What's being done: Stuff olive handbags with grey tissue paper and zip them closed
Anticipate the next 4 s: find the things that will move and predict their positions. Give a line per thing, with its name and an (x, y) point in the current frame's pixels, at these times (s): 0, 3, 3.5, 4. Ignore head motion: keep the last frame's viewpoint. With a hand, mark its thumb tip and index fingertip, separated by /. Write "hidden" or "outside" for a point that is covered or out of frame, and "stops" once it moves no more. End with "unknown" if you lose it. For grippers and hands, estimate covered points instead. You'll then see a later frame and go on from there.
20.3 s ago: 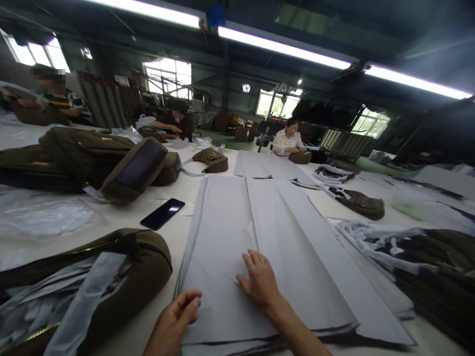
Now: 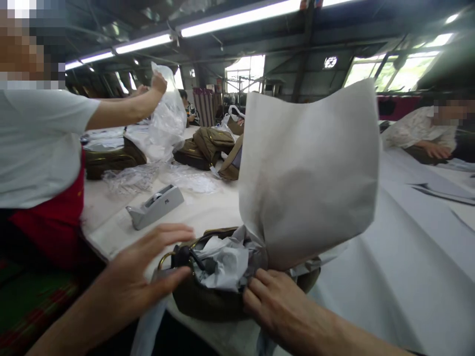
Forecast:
olive handbag with gold ring: (234, 282) (242, 266) (242, 266) (255, 267)
grey tissue paper sheet: (293, 193) hidden hidden (277, 273)

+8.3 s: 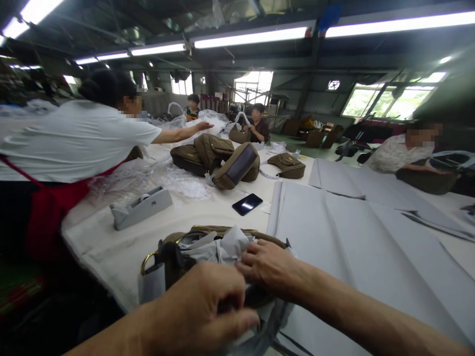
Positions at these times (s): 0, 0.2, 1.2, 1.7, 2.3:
olive handbag with gold ring: (215, 267) (214, 272) (217, 302) (213, 291) (213, 298)
grey tissue paper sheet: (232, 249) (230, 259) (231, 273) (240, 265) (225, 278)
left hand: (252, 318)/(246, 303) (251, 281)/(258, 230) (268, 286)/(267, 270) (237, 293)/(256, 275) (215, 301)/(217, 265)
right hand: (246, 274)/(244, 272) (251, 271)/(247, 256) (260, 331)/(262, 343) (258, 324)/(262, 333) (241, 300)/(229, 271)

